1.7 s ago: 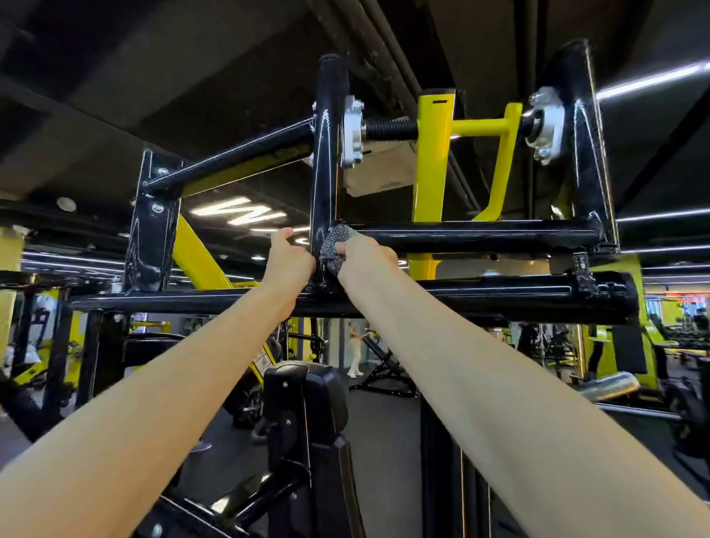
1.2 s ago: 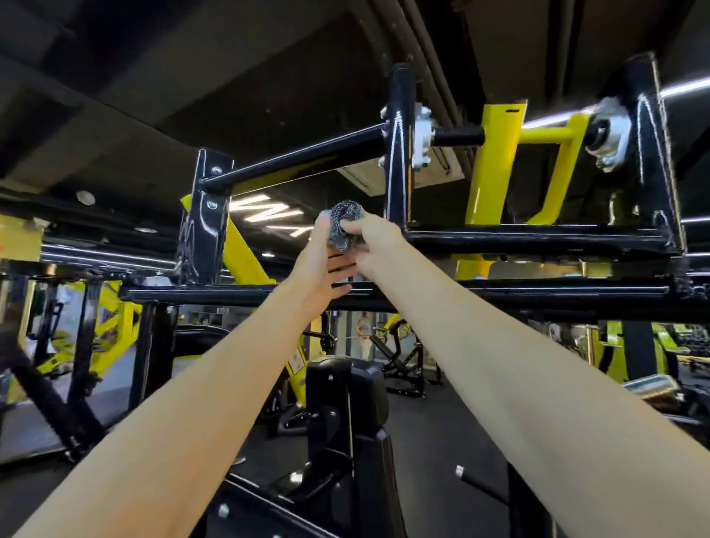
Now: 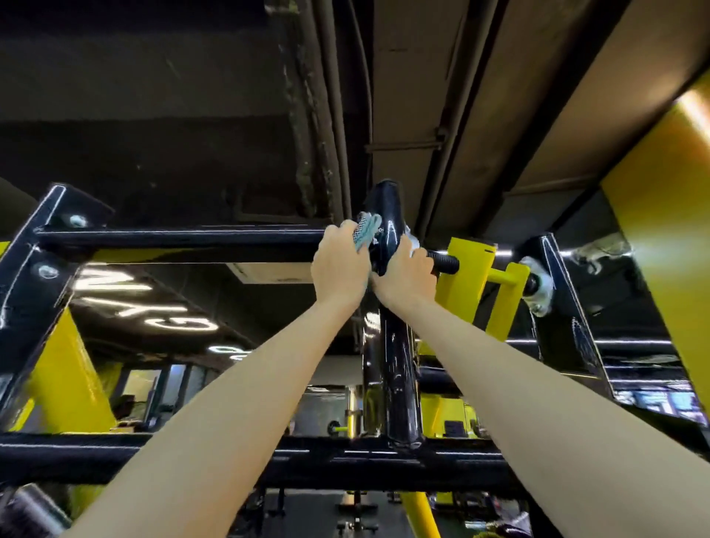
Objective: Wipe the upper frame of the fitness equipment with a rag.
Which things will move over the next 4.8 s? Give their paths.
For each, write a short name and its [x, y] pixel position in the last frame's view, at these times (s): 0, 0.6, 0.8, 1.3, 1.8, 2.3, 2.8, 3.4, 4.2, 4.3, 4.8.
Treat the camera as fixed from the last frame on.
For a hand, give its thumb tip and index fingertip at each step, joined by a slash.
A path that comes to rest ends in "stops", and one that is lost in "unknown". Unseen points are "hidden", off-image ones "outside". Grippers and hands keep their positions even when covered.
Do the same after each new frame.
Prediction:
blue-gray cleaning rag: [367, 230] [394, 232] [394, 212] [380, 243] [386, 232] [369, 240] [375, 235] [344, 270] [382, 233] [375, 247] [361, 276]
left hand: [360, 237]/[357, 236] [380, 235]/[383, 230] [381, 214]/[382, 214] [364, 250]/[370, 257] [372, 235]/[369, 229] [354, 250]/[356, 249] [361, 236]/[362, 238] [333, 270]/[336, 277] [367, 230]/[373, 236] [358, 246]/[366, 252] [350, 266]/[356, 270]
right hand: [370, 267]/[407, 234] [379, 267]/[408, 230] [377, 265]/[409, 228] [375, 268]/[398, 265] [388, 264]/[399, 264] [378, 266]/[401, 258] [384, 265]/[400, 255] [369, 271]/[409, 253] stops

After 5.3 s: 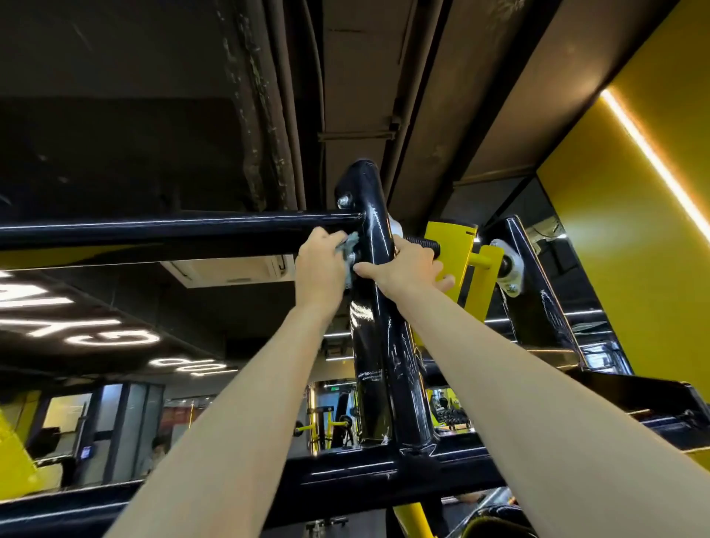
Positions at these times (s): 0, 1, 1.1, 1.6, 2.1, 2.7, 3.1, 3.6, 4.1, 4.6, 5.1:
blue-gray cleaning rag: [348, 252] [350, 173] [372, 191] [339, 201] [283, 201] [358, 252] [345, 433] [358, 458] [365, 468] hidden hidden
left hand: [335, 249]/[345, 257] [333, 173]/[336, 163] [357, 188]/[360, 187] [323, 211]/[326, 199] [281, 229]/[276, 211] [338, 272]/[357, 247] [352, 405]/[347, 395] [366, 425]/[368, 415] [362, 436]/[374, 419] [401, 436]/[397, 423] [390, 431]/[390, 427]
right hand: [356, 260]/[391, 240] [353, 263]/[380, 250] [365, 258]/[383, 246] [358, 258]/[390, 242] [357, 261]/[386, 243] [398, 286]/[434, 235] [388, 378]/[425, 395] [394, 402]/[424, 400] [394, 403]/[430, 396] [395, 404]/[447, 424] [395, 403]/[444, 425]

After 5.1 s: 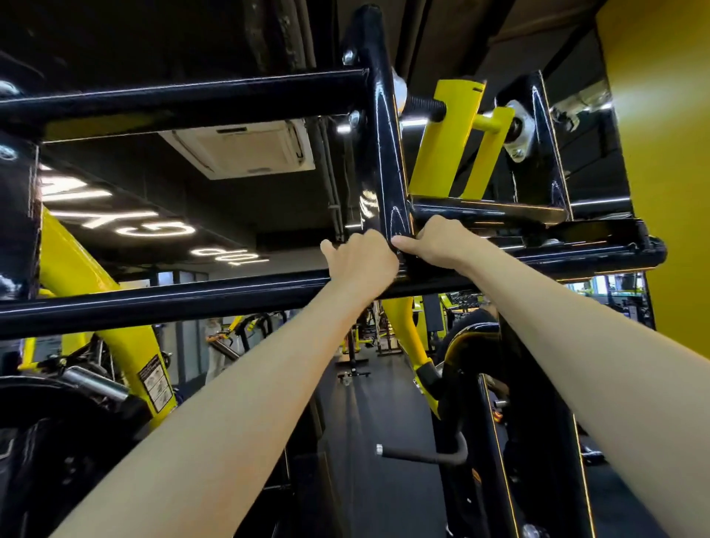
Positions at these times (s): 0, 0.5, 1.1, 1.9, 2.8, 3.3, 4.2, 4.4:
blue-gray cleaning rag: hidden hidden [352, 268] [386, 263] [380, 263] [363, 278] [361, 283] [381, 265]
left hand: [382, 250]/[383, 249] [385, 257]/[378, 255] [360, 249]/[360, 256] [373, 256]/[377, 244] [365, 254]/[377, 255] [362, 254]/[368, 266] [367, 252]/[372, 262] [375, 255]/[384, 254]

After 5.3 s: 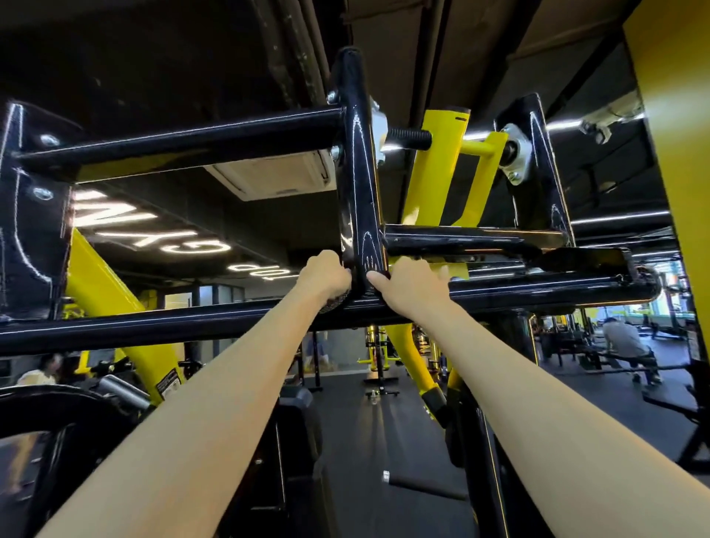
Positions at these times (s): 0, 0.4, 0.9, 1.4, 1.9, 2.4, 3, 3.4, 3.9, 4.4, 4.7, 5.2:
blue-gray cleaning rag: [336, 298] [261, 300] outside [12, 310] [34, 318] [9, 322] [10, 322] [2, 318] outside outside outside outside
left hand: [344, 271]/[339, 269] [237, 285]/[241, 267] outside outside/[12, 300] [2, 311]/[32, 317] outside/[21, 314] outside/[22, 313] outside/[23, 311] outside/[3, 315] outside/[2, 316] outside/[8, 318] outside/[3, 306]
right hand: [370, 265]/[393, 284] [345, 254]/[356, 247] [2, 337]/[24, 320] outside/[30, 319] [33, 343]/[43, 312] [37, 345]/[43, 313] [30, 350]/[41, 313] [31, 342]/[41, 310] [28, 345]/[40, 313] [26, 347]/[40, 313] [30, 346]/[41, 310] [40, 343]/[41, 310]

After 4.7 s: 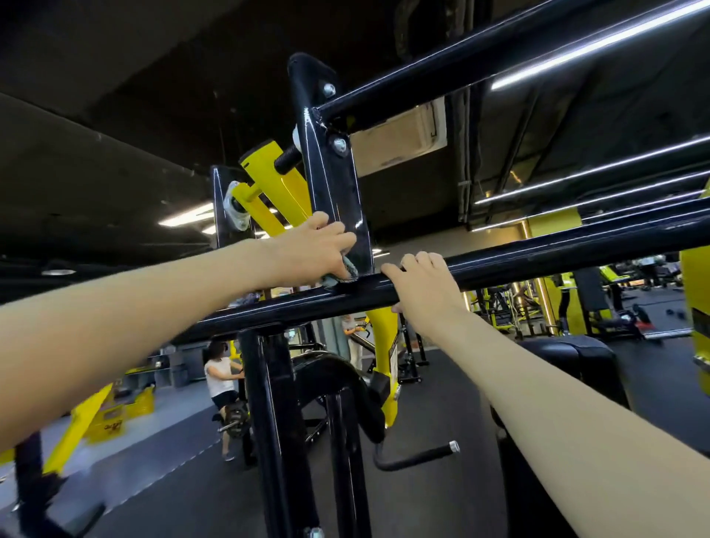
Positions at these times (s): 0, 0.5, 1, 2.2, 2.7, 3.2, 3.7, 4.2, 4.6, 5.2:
blue-gray cleaning rag: [343, 272] [344, 271] [352, 271] hidden [333, 214] [306, 132] [290, 129] [315, 128] [330, 130] [316, 132]
left hand: [332, 264]/[359, 271] [328, 259]/[355, 259] [342, 268]/[373, 262] [375, 266]/[381, 255] [329, 215]/[350, 213] [297, 124]/[330, 108] [271, 117]/[318, 114] [300, 116]/[339, 120] [317, 121]/[348, 120] [309, 117]/[344, 117]
right hand: [386, 298]/[381, 261] [390, 295]/[381, 261] [384, 297]/[382, 257] [384, 296]/[379, 261] [358, 271]/[384, 257] [286, 178]/[356, 144] [301, 178]/[355, 148] [296, 178]/[350, 147] stops

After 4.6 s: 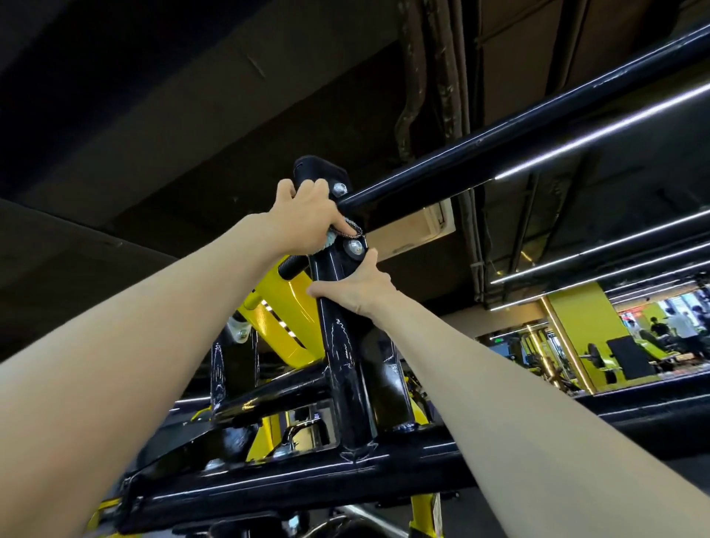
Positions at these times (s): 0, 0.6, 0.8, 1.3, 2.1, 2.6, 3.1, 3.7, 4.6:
blue-gray cleaning rag: [342, 231] [324, 234] [304, 229] [250, 216] [303, 209] [358, 251] [292, 231] [272, 244] [329, 205]
left hand: [326, 223]/[362, 219] [315, 219]/[357, 216] [283, 217]/[336, 214] [227, 208]/[271, 193] [337, 253]/[377, 228] [357, 242]/[373, 231] [270, 243]/[319, 205] [256, 243]/[260, 222] [312, 195]/[341, 185]
right hand: [303, 290]/[369, 249] [298, 290]/[368, 250] [303, 290]/[370, 249] [308, 287]/[373, 248] [303, 285]/[374, 262] [302, 284]/[369, 263] [304, 286]/[371, 261] [305, 282]/[370, 263] [368, 207]/[368, 195]

